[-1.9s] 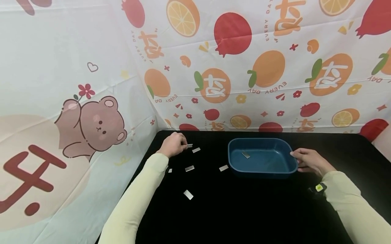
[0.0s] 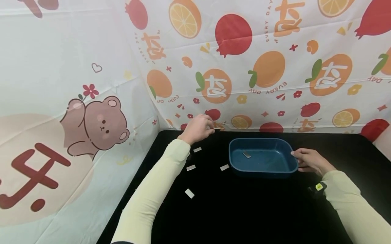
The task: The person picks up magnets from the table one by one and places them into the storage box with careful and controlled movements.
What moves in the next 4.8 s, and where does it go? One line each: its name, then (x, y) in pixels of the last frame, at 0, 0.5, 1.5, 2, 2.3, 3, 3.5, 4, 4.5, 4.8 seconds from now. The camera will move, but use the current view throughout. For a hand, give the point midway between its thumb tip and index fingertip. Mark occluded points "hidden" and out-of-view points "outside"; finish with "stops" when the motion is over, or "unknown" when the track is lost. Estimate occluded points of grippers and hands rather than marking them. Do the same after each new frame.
small silver rectangular magnet: (217, 129) (226, 130) (240, 135) (245, 136) (248, 137) (254, 141) (255, 143) (258, 143) (261, 144) (262, 145)
left hand: (204, 131) (213, 131) (227, 136) (232, 137) (235, 139) (241, 142) (242, 144) (245, 144) (248, 144) (250, 145)

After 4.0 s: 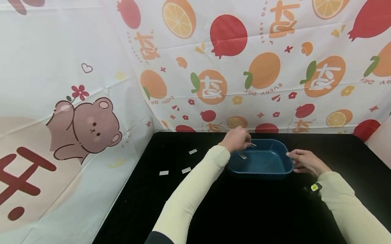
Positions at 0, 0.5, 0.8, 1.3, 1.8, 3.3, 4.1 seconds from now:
small silver rectangular magnet: (254, 144) (257, 145) (258, 146) (259, 149) (260, 152) hidden hidden
left hand: (241, 145) (244, 146) (245, 147) (248, 149) (250, 150) stops

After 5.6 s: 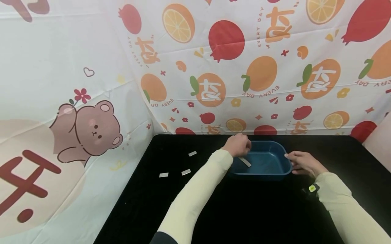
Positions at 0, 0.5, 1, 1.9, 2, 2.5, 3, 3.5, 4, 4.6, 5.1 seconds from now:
left hand: (240, 150) (236, 148) (228, 144) (209, 143) (207, 145) (200, 153) (201, 160) (204, 163) (206, 167) (208, 172) (207, 173)

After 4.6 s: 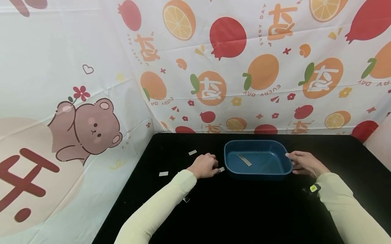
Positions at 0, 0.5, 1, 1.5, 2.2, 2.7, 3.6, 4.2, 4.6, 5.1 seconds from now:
small silver rectangular magnet: (221, 169) (220, 170) (220, 170) (219, 169) (218, 168) (217, 166) (210, 159) (208, 154) (208, 151) (210, 147)
left hand: (208, 171) (207, 172) (206, 172) (207, 172) (206, 171) (203, 169) (197, 161) (195, 155) (195, 152) (197, 148)

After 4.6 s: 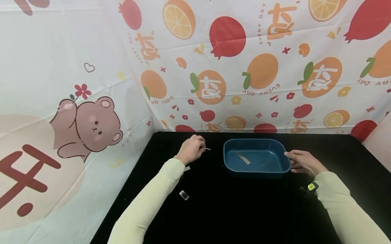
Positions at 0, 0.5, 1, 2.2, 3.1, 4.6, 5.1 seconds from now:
small silver rectangular magnet: (208, 149) (209, 145) (215, 139) (226, 135) (230, 136) (245, 142) (248, 143)
left hand: (194, 151) (196, 146) (203, 140) (214, 136) (218, 136) (233, 141) (238, 142)

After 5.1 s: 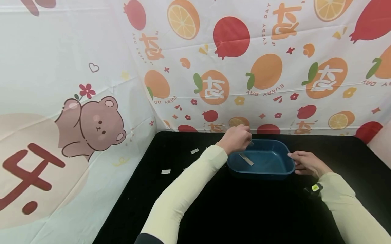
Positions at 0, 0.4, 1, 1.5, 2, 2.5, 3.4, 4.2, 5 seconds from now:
small silver rectangular magnet: (252, 143) (255, 146) (256, 149) (259, 152) (261, 153) (262, 156) (263, 159) (264, 163) hidden
left hand: (241, 143) (245, 146) (247, 149) (250, 151) (252, 152) (254, 155) (256, 159) (255, 162) (249, 164)

